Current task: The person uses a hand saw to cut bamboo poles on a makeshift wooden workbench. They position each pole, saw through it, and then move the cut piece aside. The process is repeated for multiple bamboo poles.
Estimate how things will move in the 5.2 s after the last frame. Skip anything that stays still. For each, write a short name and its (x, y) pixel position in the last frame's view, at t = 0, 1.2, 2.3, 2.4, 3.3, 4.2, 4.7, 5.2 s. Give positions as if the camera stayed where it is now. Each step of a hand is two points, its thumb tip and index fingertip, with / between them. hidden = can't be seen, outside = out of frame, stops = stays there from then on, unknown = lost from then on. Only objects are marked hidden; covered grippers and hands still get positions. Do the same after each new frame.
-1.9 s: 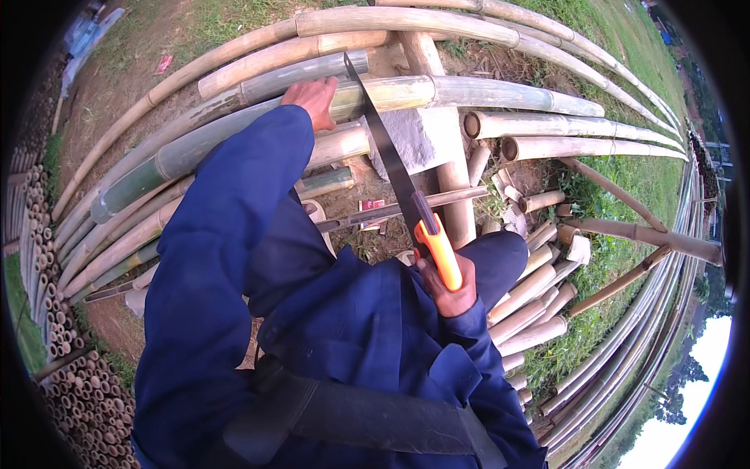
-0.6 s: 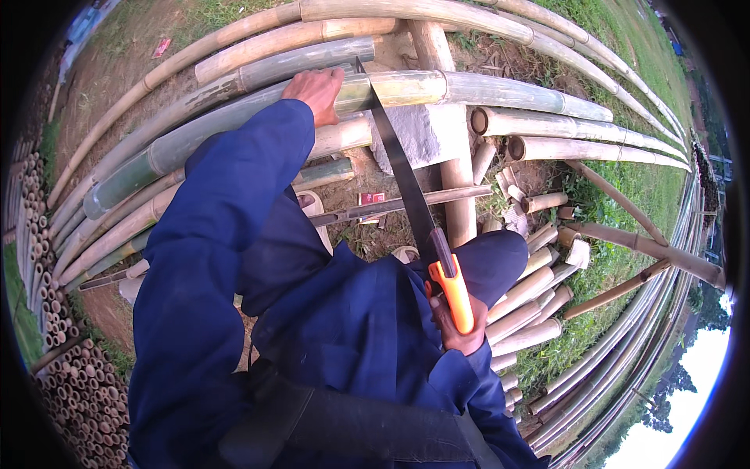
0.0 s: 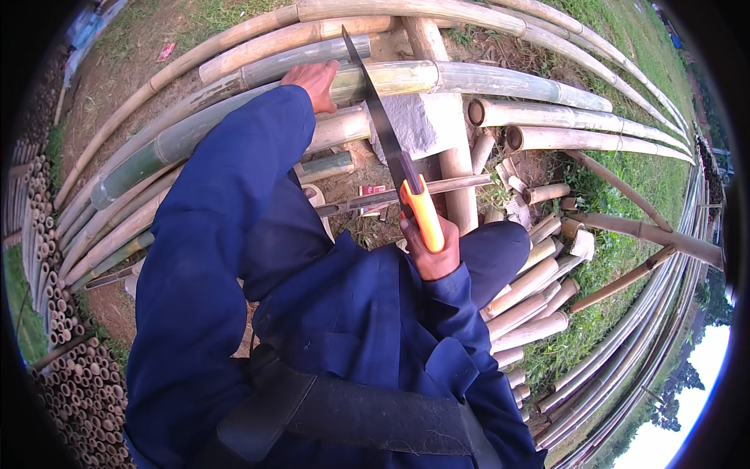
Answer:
hand saw with orange handle: (398, 162) (398, 167) (398, 157) (408, 196) (417, 210) (394, 153) (389, 141) (403, 187)
right hand: (401, 226)/(403, 222) (407, 230)/(409, 230) (405, 226)/(408, 225) (419, 266)/(420, 256) (429, 279)/(430, 259) (398, 210)/(400, 211) (395, 203)/(397, 204) (414, 251)/(413, 237)

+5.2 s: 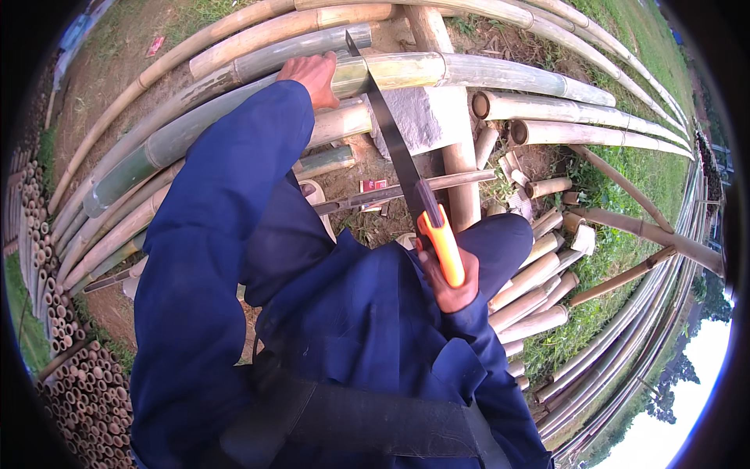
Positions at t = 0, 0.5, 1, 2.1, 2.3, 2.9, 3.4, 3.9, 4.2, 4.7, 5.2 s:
hand saw with orange handle: (412, 188) (419, 203) (414, 187) (423, 206) (402, 156) (419, 209) (407, 158) (400, 144) (407, 171) (395, 135) (391, 136)
right hand: (422, 255)/(421, 240) (428, 272)/(428, 256) (424, 254)/(425, 251) (433, 275)/(433, 263) (408, 225)/(411, 224) (426, 276)/(426, 268) (411, 221)/(413, 225) (401, 207)/(405, 210) (412, 234)/(414, 235) (402, 198)/(407, 204) (388, 199)/(393, 198)

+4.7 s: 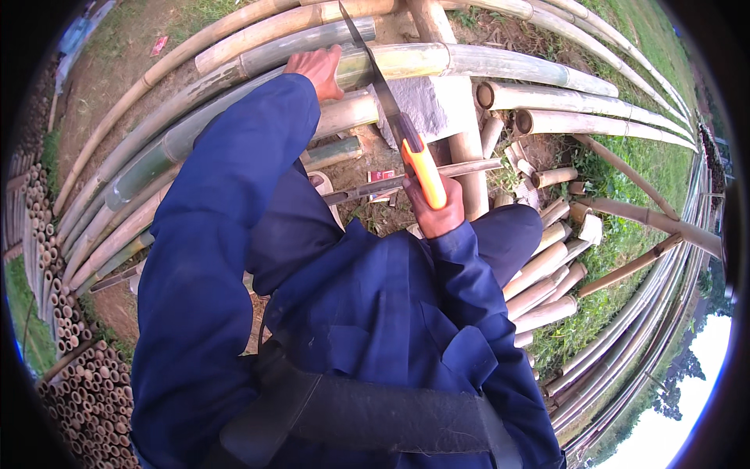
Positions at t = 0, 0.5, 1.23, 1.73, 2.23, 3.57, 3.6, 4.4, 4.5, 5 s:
hand saw with orange handle: (396, 123) (393, 125) (413, 160) (412, 153) (431, 186) (460, 155) (462, 158) (568, 244) (564, 237) (524, 222)
short green bamboo section: (193, 129) (198, 131) (199, 130) (192, 129) (183, 137) (172, 90) (169, 93) (178, 79) stops
left hand: (335, 92)/(327, 60) (333, 96)/(326, 58) (330, 97)/(322, 59) (326, 97)/(321, 53) (313, 96)/(306, 51) (238, 64)/(235, 38) (236, 67)/(230, 42) (238, 135)/(234, 104) (245, 134)/(246, 102) (225, 106)/(216, 86)
right hand: (406, 185)/(412, 190) (393, 186)/(397, 186) (416, 231)/(419, 226) (411, 223)/(413, 217) (429, 257)/(431, 247) (468, 250)/(476, 249) (471, 248)/(478, 247) (523, 282)/(527, 280) (518, 278)/(521, 278) (484, 255)/(489, 252)

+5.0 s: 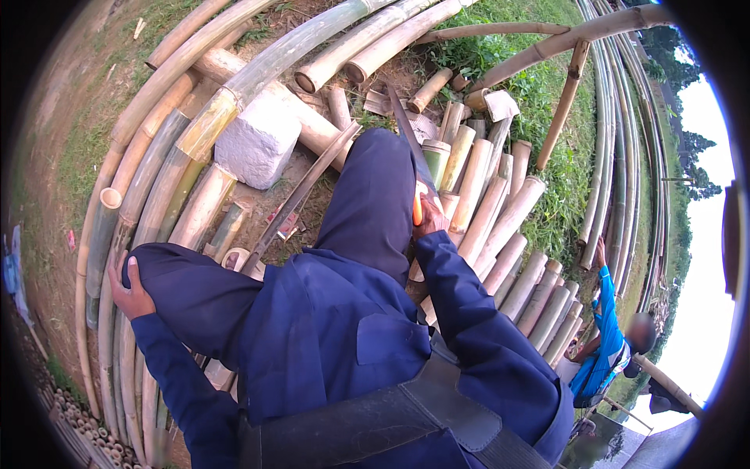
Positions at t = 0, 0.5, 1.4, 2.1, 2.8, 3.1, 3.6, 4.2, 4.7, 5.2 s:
hand saw with orange handle: (415, 158) (420, 166) (403, 108) stops
short green bamboo section: (98, 252) (98, 252) (98, 252) (98, 252) (98, 252) (97, 259) (91, 278) (144, 407) (228, 422) (228, 397)
left hand: (128, 259)/(115, 249) (128, 240)/(128, 222) (180, 207)/(181, 184) (164, 270)/(127, 258) (107, 212)/(125, 213) (101, 208)/(127, 205) (91, 233)/(105, 229) (146, 394)/(148, 380) (223, 391)/(236, 388) (240, 343)/(260, 354)
right hand: (415, 209)/(417, 203) (422, 229)/(423, 212) (392, 197)/(428, 175) (366, 178)/(384, 137) (332, 156)/(334, 125) (392, 158)/(400, 135) (389, 154)/(396, 136) (344, 133)/(343, 113) (325, 134)/(321, 114) (332, 138)/(327, 117)

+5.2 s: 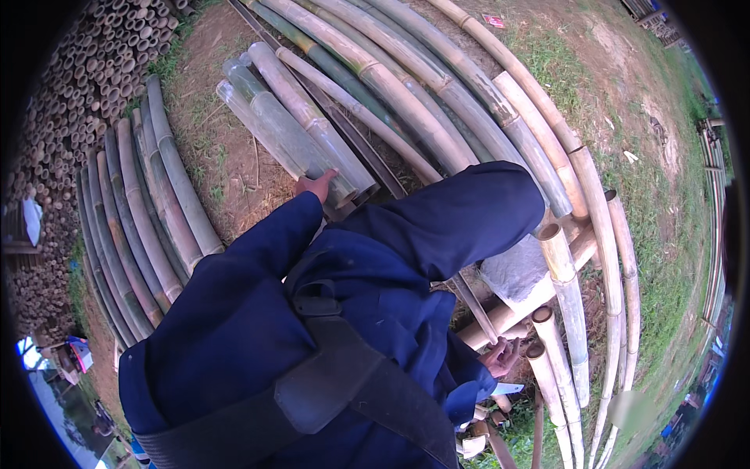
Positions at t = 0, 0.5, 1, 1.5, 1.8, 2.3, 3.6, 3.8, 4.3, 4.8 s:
left hand: (337, 170)/(310, 179) (373, 138)/(357, 120) (569, 238)/(578, 221) (563, 262)/(581, 258) (566, 258)/(584, 253) (564, 223)/(579, 211) (560, 256)/(569, 264) (556, 258)/(567, 268) (554, 261)/(562, 271) (551, 253)/(557, 264)
right hand: (508, 339)/(521, 336) (496, 356)/(511, 355) (435, 369)/(459, 377) (451, 467)/outside (465, 467)/(482, 468) (469, 395)/(490, 392) (426, 341)/(462, 372) (426, 339)/(466, 369) unknown

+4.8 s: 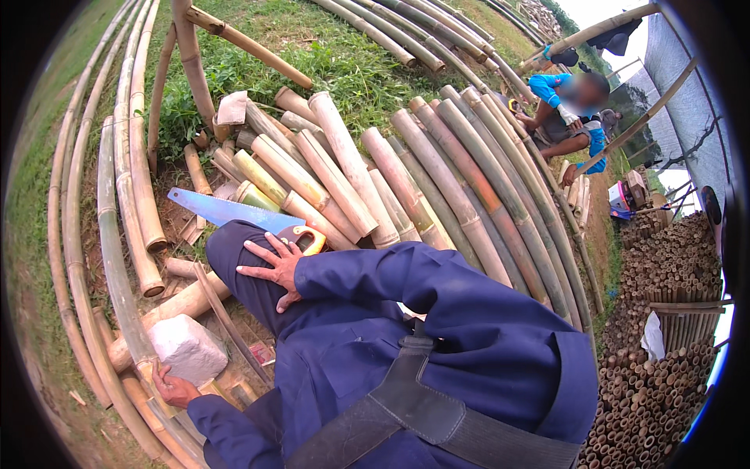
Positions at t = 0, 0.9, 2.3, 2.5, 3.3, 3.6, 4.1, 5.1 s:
pale grey-green bamboo pole: (115, 252) (115, 252) (115, 252) (115, 252) (116, 290) (120, 285) (117, 275) (148, 403)
left hand: (163, 375)/(153, 362) (156, 395)/(140, 391) (159, 398)/(146, 394) (173, 417)/(157, 417) (165, 386)/(150, 391) (184, 376)/(159, 391) (185, 380)/(161, 389) outside

